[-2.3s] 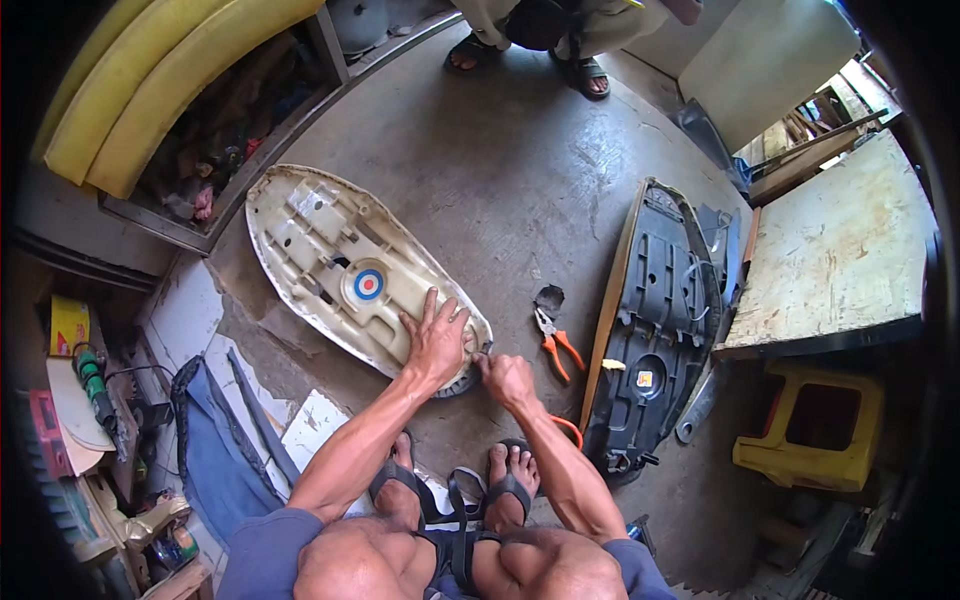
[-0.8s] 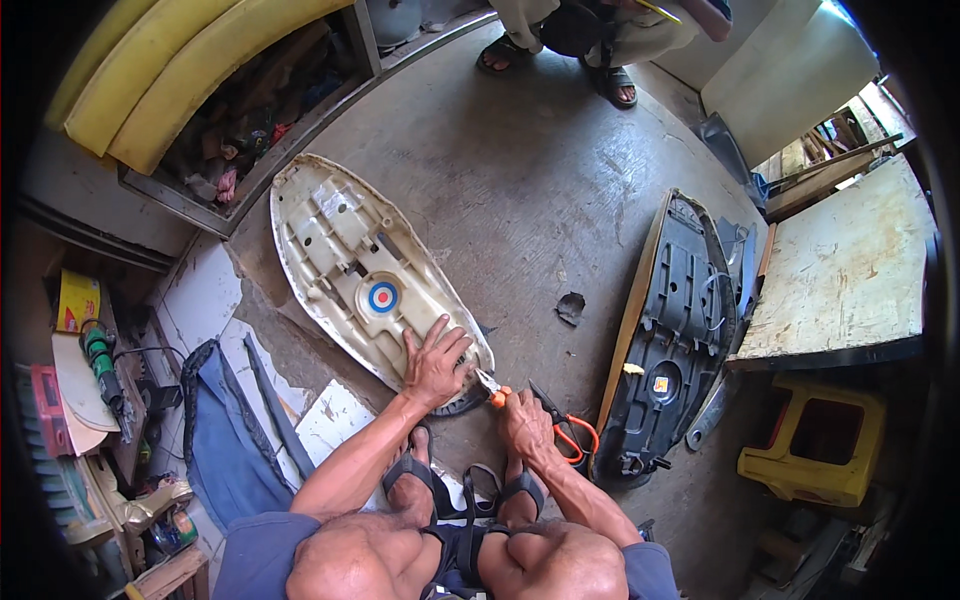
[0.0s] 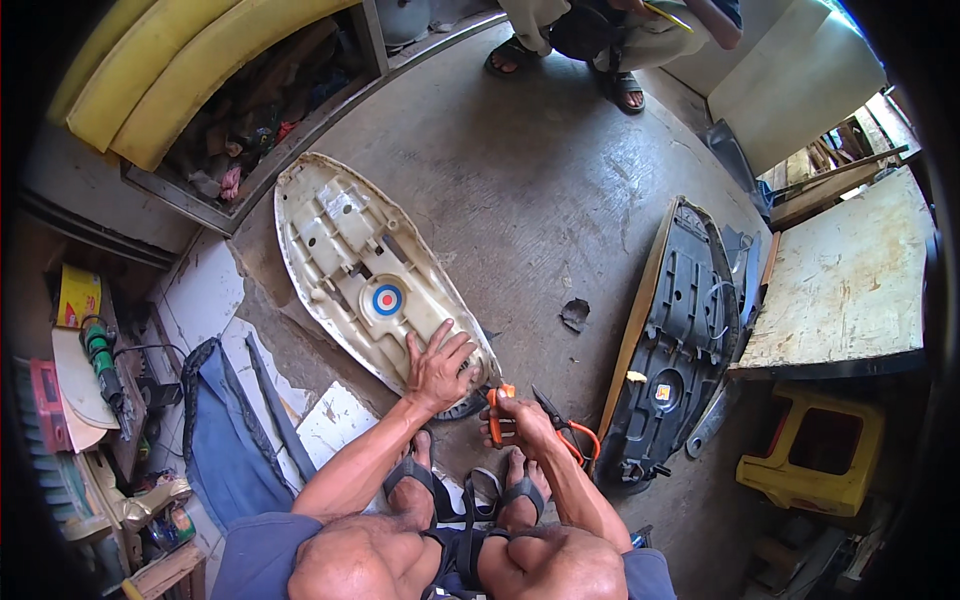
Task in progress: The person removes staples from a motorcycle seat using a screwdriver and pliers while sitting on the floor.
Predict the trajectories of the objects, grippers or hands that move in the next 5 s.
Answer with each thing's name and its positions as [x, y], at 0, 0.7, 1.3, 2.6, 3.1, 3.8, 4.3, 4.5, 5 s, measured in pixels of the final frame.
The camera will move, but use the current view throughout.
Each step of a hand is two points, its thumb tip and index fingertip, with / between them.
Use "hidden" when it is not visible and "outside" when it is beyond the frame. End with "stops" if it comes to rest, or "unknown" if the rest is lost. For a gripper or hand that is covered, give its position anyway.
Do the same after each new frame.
orange-handled pliers: [499, 403] [499, 402] [498, 410] [531, 388] [593, 326] stops
scissors with orange loop handles: [567, 429] [567, 429] [567, 429] [567, 429] [582, 432] [563, 391] [579, 370] [560, 406] [558, 415]
right hand: [501, 395]/[491, 410] [494, 397]/[492, 419] [500, 402]/[486, 418] [523, 399]/[543, 385] [529, 407]/[532, 402] [509, 398]/[516, 399] [506, 390]/[521, 387] [490, 395]/[507, 405] [501, 390]/[516, 403]

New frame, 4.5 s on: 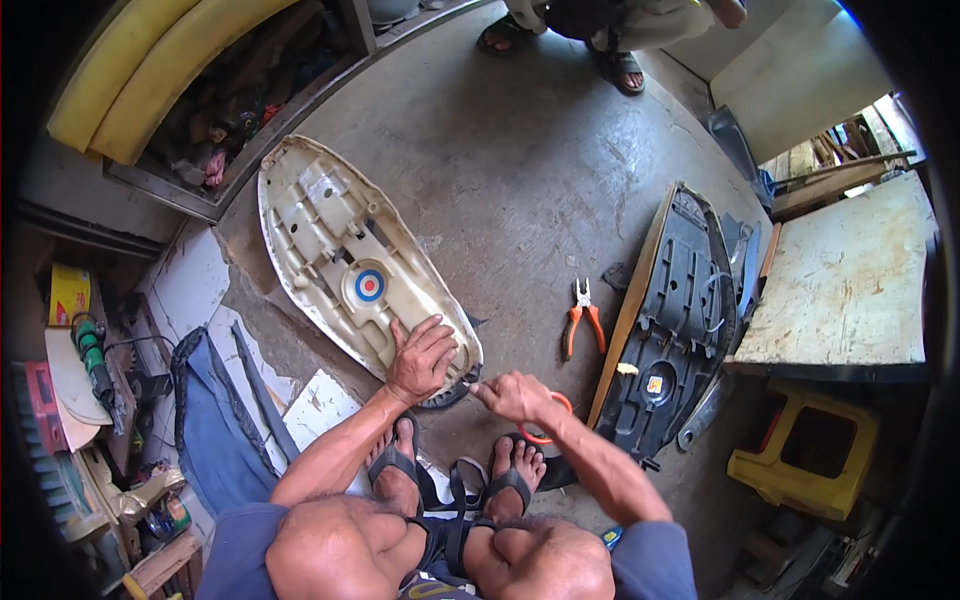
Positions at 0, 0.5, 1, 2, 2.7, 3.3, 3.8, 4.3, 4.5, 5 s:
scissors with orange loop handles: [537, 411] [536, 419] [536, 407] [543, 405] [524, 395] [529, 413] [467, 469] [479, 474] [489, 466] [500, 461]
left hand: [452, 351]/[453, 345] [456, 354]/[455, 346] [453, 354]/[454, 349] [453, 354]/[456, 345] [452, 355]/[452, 350] [450, 354]/[453, 344] [364, 378]/[358, 374] [377, 360]/[403, 345] stops
right hand: [475, 384]/[494, 394] [488, 379]/[503, 392] [490, 381]/[505, 391] [489, 390]/[506, 400] [487, 387]/[504, 399] [472, 381]/[495, 390] [470, 386]/[470, 413] [469, 400]/[472, 392] [461, 402]/[468, 403] [468, 404]/[475, 401]

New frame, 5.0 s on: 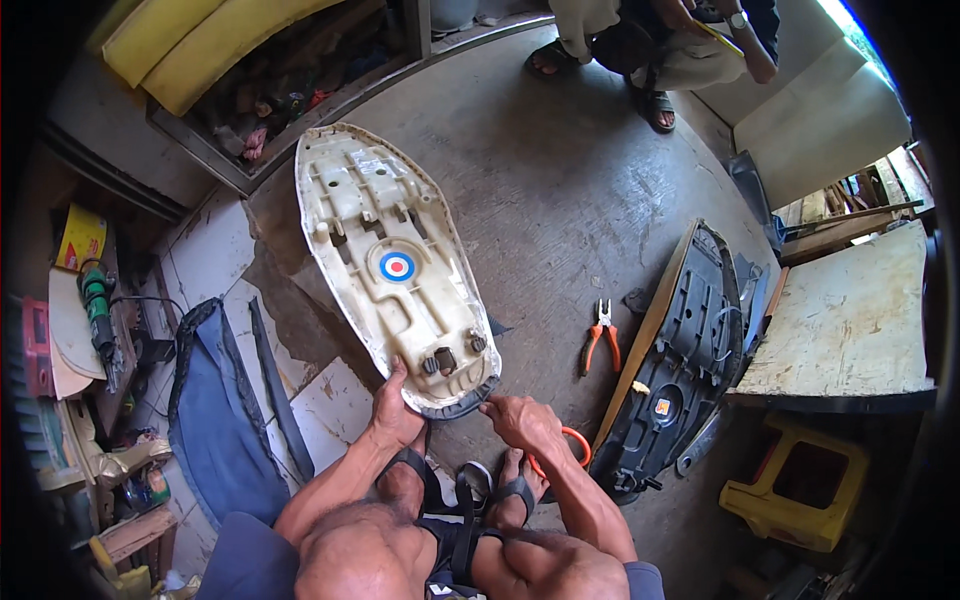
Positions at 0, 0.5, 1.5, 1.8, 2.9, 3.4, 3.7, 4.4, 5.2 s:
cream plastic motorcycle seat base: [396, 262] [393, 258] [396, 262] [395, 260] [390, 260] [399, 258] [390, 258] [408, 249] [410, 245]
scissors with orange loop handles: [549, 441] [556, 430] [556, 436] [507, 465] [551, 444] [508, 476] [566, 416] [592, 407] [585, 428]
left hand: [397, 354]/[421, 344] [394, 348]/[422, 339] [397, 356]/[421, 344] [394, 354]/[421, 343] [388, 349]/[417, 335] [394, 345]/[427, 334] [383, 343]/[423, 333] [405, 329]/[432, 314] [413, 325]/[439, 310]
right hand: [483, 406]/[489, 405] [487, 405]/[493, 402] [481, 413]/[496, 420] [480, 407]/[473, 428] [479, 415]/[485, 416] [479, 412]/[475, 421] [485, 408]/[492, 406] [507, 400]/[514, 395] [505, 404]/[512, 397]

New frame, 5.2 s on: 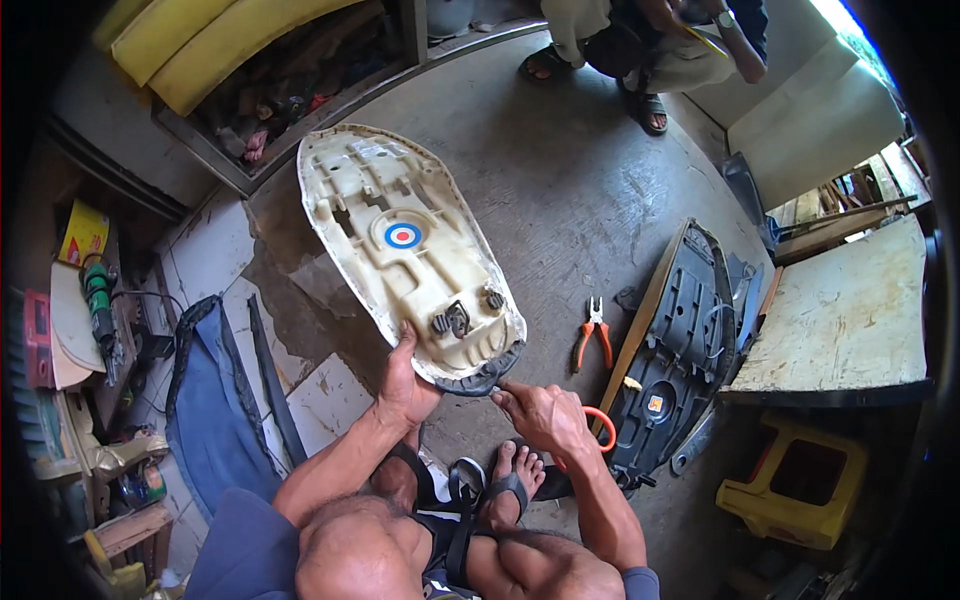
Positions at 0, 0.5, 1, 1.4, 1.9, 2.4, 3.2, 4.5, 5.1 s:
scissors with orange loop handles: [578, 423] [568, 431] [575, 430] [561, 452] [557, 436] [552, 445] [552, 442] [564, 434] [568, 431]
left hand: [407, 321]/[433, 307] [409, 329]/[438, 316] [416, 325]/[444, 311] [419, 322]/[443, 309] [420, 328]/[447, 316] [429, 320]/[455, 307] [425, 317]/[452, 305] [431, 324]/[455, 310] [427, 331]/[453, 319]

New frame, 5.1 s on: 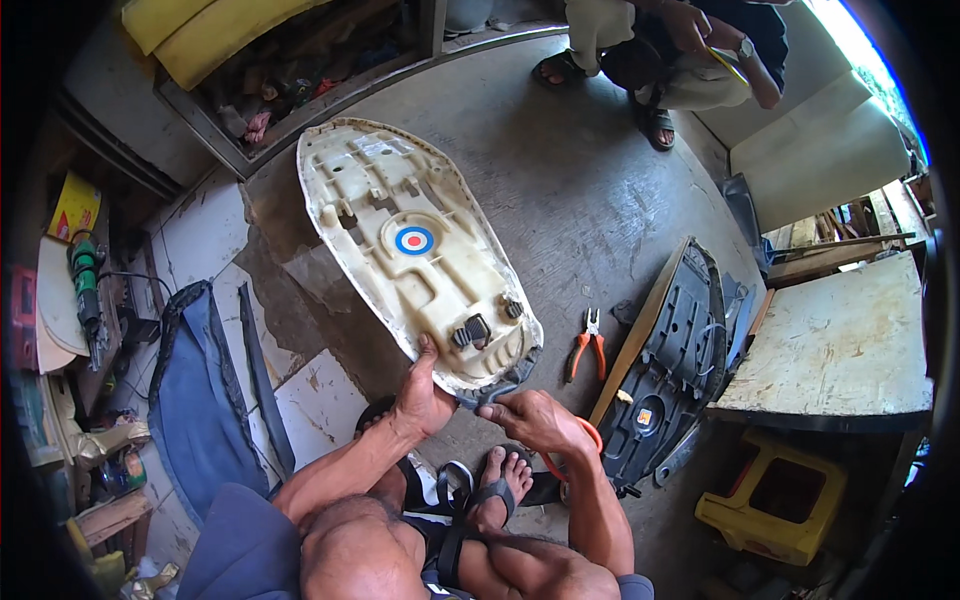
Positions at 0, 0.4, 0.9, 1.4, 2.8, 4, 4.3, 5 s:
cream plastic motorcycle seat base: [415, 246] [417, 254] [410, 259] [395, 263] [373, 272] [379, 266] [385, 267] [392, 261]
scissors with orange loop handles: [564, 441] [534, 456] [535, 457] [544, 451] [580, 431] stops
left hand: [427, 334]/[452, 321] [437, 339]/[462, 329] [435, 344]/[458, 336] [435, 343]/[456, 334] [387, 349]/[408, 341] [469, 371]/[467, 326] [468, 367]/[461, 338] [473, 353]/[460, 328]
right hand: [484, 407]/[497, 416] [474, 393]/[485, 413] [472, 401]/[479, 411] [481, 396]/[490, 410] [447, 420]/[449, 407] [495, 359]/[511, 355] [494, 364]/[503, 375] [562, 350]/[603, 330]

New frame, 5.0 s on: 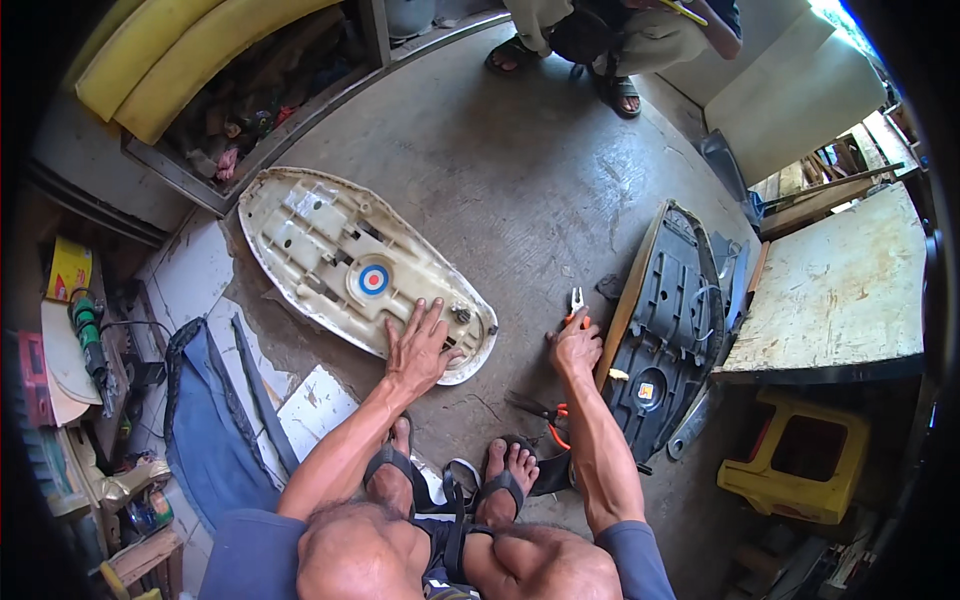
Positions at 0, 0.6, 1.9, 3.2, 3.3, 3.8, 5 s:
orange-handled pliers: [578, 316] [497, 391] [484, 386] [498, 376] [515, 376] [517, 370] [484, 397]
left hand: [457, 349]/[441, 326] [458, 344]/[444, 319] [437, 358]/[420, 346] [423, 371]/[411, 360] [425, 370]/[413, 357] [429, 364]/[424, 354] [442, 347]/[435, 337]
right hand: [550, 333]/[588, 306] [500, 406]/[501, 403] [490, 380]/[474, 396] [488, 382]/[503, 380] [503, 379]/[515, 376] [507, 385]/[514, 393] [493, 419]/[495, 408]

